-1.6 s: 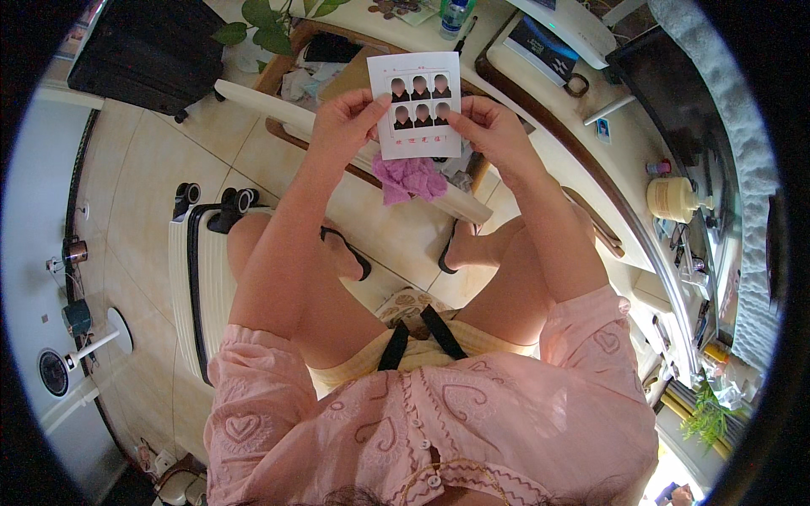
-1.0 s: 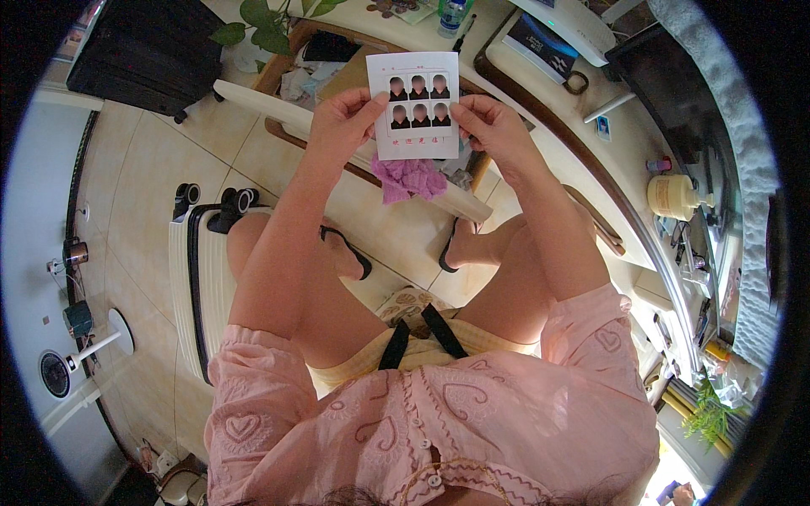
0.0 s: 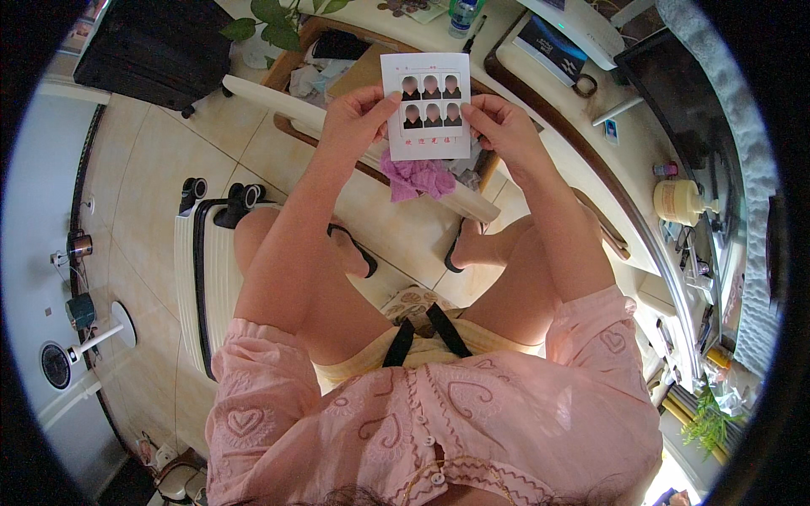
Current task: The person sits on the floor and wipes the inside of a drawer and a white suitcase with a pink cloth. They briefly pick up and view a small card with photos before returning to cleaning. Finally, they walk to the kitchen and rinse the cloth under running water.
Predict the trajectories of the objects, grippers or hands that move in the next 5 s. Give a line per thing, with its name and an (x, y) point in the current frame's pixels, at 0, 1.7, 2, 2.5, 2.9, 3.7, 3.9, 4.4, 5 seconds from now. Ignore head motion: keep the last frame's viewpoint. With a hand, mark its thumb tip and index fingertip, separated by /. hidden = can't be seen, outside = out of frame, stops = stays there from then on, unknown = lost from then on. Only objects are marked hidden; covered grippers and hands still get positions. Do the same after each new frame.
sheet of six ID photos: (432, 101) (429, 88) (428, 87) (461, 66) (462, 65) (438, 83) (436, 86) (430, 86) (437, 81)
white paper envelope with red print: (427, 108) (424, 95) (422, 94) (421, 94) (424, 95) (430, 96) (430, 97) (428, 96) (435, 90)
right hand: (462, 109)/(460, 112) (471, 106)/(475, 99) (465, 111)/(467, 109) (492, 94)/(488, 92) (495, 94)/(489, 95) (473, 107)/(472, 105) (469, 111)/(469, 109) stops

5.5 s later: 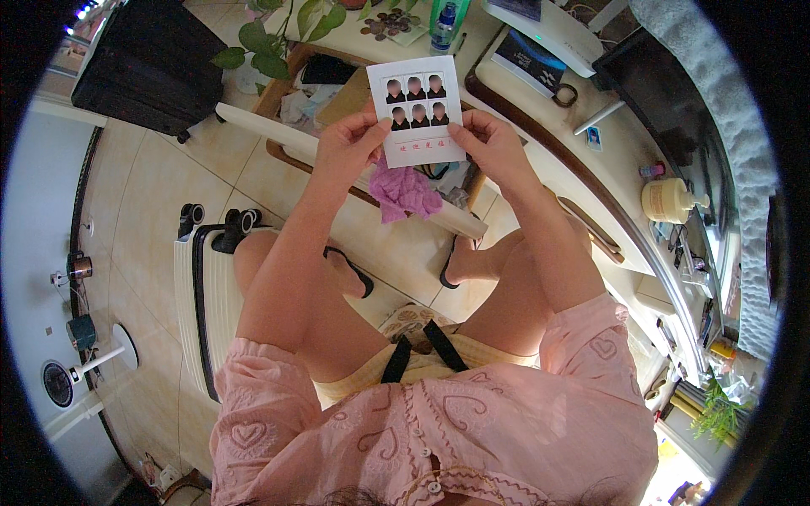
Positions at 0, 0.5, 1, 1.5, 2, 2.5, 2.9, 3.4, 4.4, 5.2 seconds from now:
sheet of six ID photos: (416, 102) (417, 103) (418, 103) (417, 101) (431, 88) (543, 34) (539, 17) (535, 8) stops
white paper envelope with red print: (416, 111) (417, 112) (417, 112) (416, 110) (428, 98) (534, 41) (533, 21) stops
pink cleaning cloth: (404, 192) (404, 192) (404, 192) (404, 192) (404, 192) (404, 192) (404, 192) (404, 192) (325, 159) (387, 186)
left hand: (390, 123)/(392, 128) (388, 123)/(391, 125) (388, 124)/(391, 127) (389, 122)/(390, 126) (378, 118)/(386, 124) (419, 119)/(427, 121) (423, 123)/(431, 123) (426, 123)/(429, 130) (261, 132)/(275, 128) (242, 130)/(266, 127)
right hand: (451, 131)/(452, 130) (451, 132)/(451, 129) (451, 133)/(453, 129) (451, 131)/(451, 129) (457, 127)/(460, 126) (545, 72)/(536, 77) (542, 46)/(536, 49) (553, 58)/(545, 57) (334, 168)/(315, 146) (407, 194)/(379, 179)

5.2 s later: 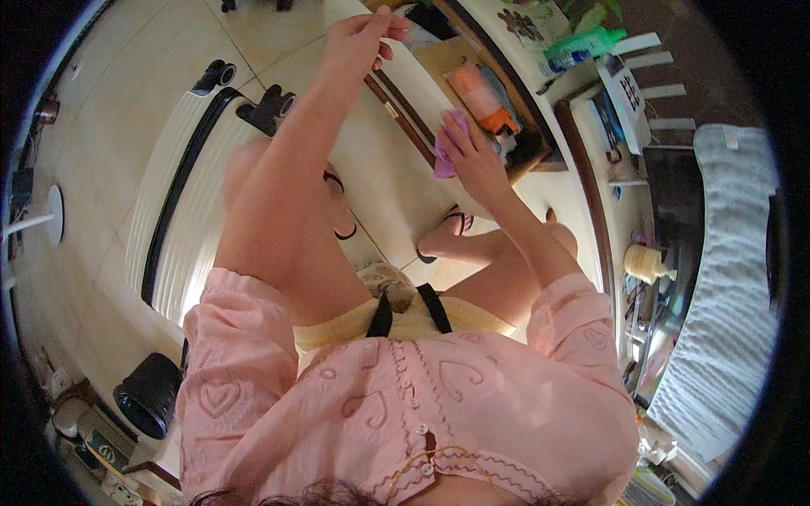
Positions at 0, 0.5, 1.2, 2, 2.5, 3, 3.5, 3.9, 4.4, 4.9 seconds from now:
pink cleaning cloth: (449, 143) (401, 90) (481, 189) (432, 135) (420, 162) (448, 152) (477, 191) (472, 139) (458, 158) (498, 194)
left hand: (389, 13)/(405, 27) (371, 7)/(392, 17) (416, 40)/(426, 50) (409, 30)/(421, 50) (407, 24)/(420, 49) (424, 36)/(439, 58) (422, 43)/(435, 63) (416, 34)/(425, 57) (430, 49)/(441, 62) (439, 50)/(446, 64)
right hand: (459, 158)/(445, 133) (409, 102)/(395, 82) (496, 203)/(479, 178) (424, 148)/(411, 129) (423, 168)/(417, 147) (470, 161)/(456, 134) (494, 204)/(483, 176) (477, 157)/(469, 126) (473, 176)/(463, 147) (513, 207)/(507, 177)

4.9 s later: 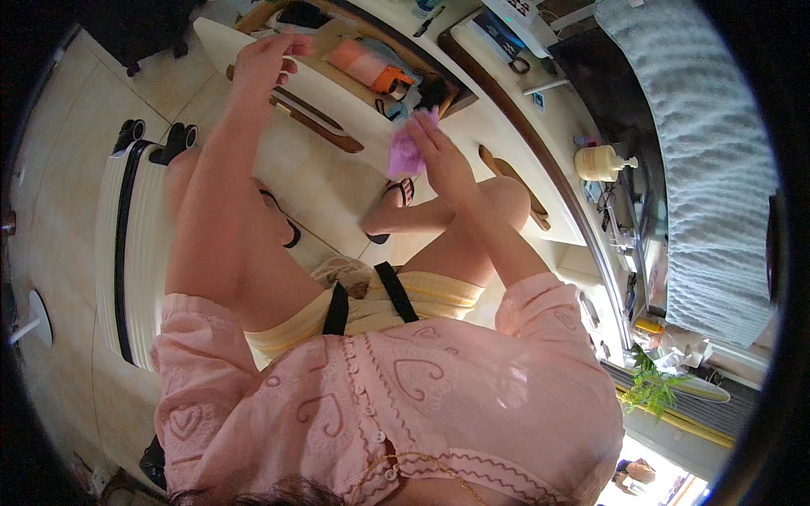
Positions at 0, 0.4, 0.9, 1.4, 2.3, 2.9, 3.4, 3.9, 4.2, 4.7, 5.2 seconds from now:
pink cleaning cloth: (410, 144) (355, 124) (458, 110) (566, 164) (553, 113) (552, 128) (552, 141) (561, 136) stops
withered yellow leaf with stem: hidden hidden (404, 54) (434, 72) (438, 80) (503, 102) (513, 157) stops
left hand: (293, 31)/(307, 42) (308, 32)/(322, 41) (408, 66)/(417, 65) (435, 87)/(439, 85) (438, 100)/(440, 97) (496, 118)/(506, 114) (519, 164)/(526, 161) (519, 168)/(527, 168) stops
right hand: (431, 152)/(411, 124) (380, 133)/(363, 103) (478, 121)/(483, 109) (552, 171)/(567, 148) (548, 121)/(550, 112) (544, 144)/(546, 137) (547, 150)/(547, 138) (547, 148)/(549, 141) (547, 148)/(546, 138) (546, 143)/(548, 117) (543, 141)/(549, 122)

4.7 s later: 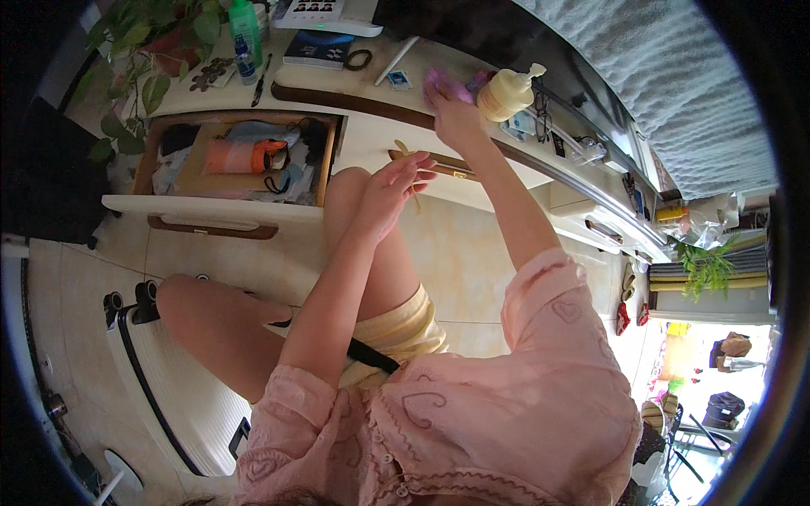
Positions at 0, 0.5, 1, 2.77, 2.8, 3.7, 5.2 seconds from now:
pink cleaning cloth: (447, 89) (445, 90) (466, 127) (489, 161) (492, 165) (489, 160) (461, 151)
right hand: (441, 109)/(426, 84) (436, 110)/(429, 87) (476, 161)/(454, 134) (486, 176)/(481, 159) (486, 174)/(484, 157) (492, 158)/(490, 154) (471, 150)/(469, 143)

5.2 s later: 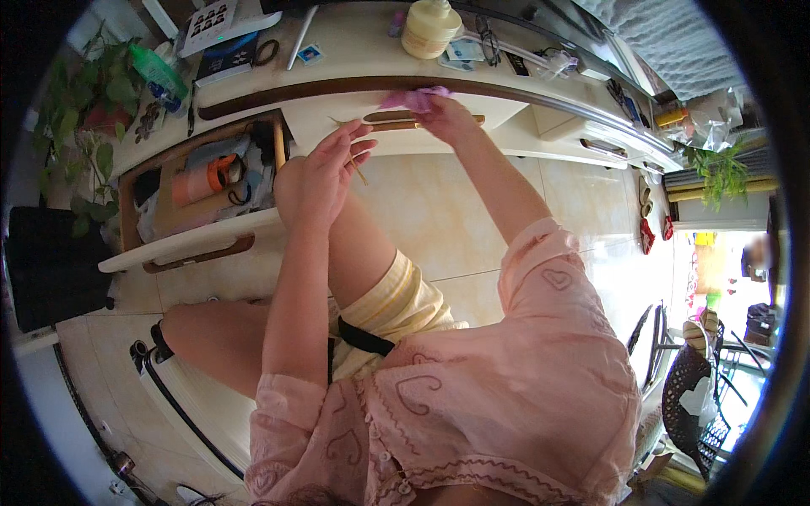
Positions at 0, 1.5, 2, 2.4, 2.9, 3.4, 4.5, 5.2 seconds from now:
pink cleaning cloth: (415, 100) (381, 96) (416, 95) (325, 103) (320, 103) (258, 113) (226, 123) (224, 126)
withered yellow leaf with stem: (346, 135) (351, 142) (356, 130) (335, 135) (222, 161) (185, 179) (182, 204) (184, 208)
left hand: (346, 132)/(362, 122) (353, 136)/(370, 122) (359, 130)/(377, 118) (339, 140)/(356, 123) (229, 170)/(240, 145) (204, 191)/(212, 168) (190, 203)/(192, 183) (190, 204)/(194, 184)
right hand: (425, 96)/(421, 88) (389, 88)/(384, 87) (421, 86)/(416, 86) (330, 91)/(322, 99) (325, 94)/(322, 92) (261, 99)/(258, 96) (229, 113)/(222, 106) (231, 112)/(225, 106)

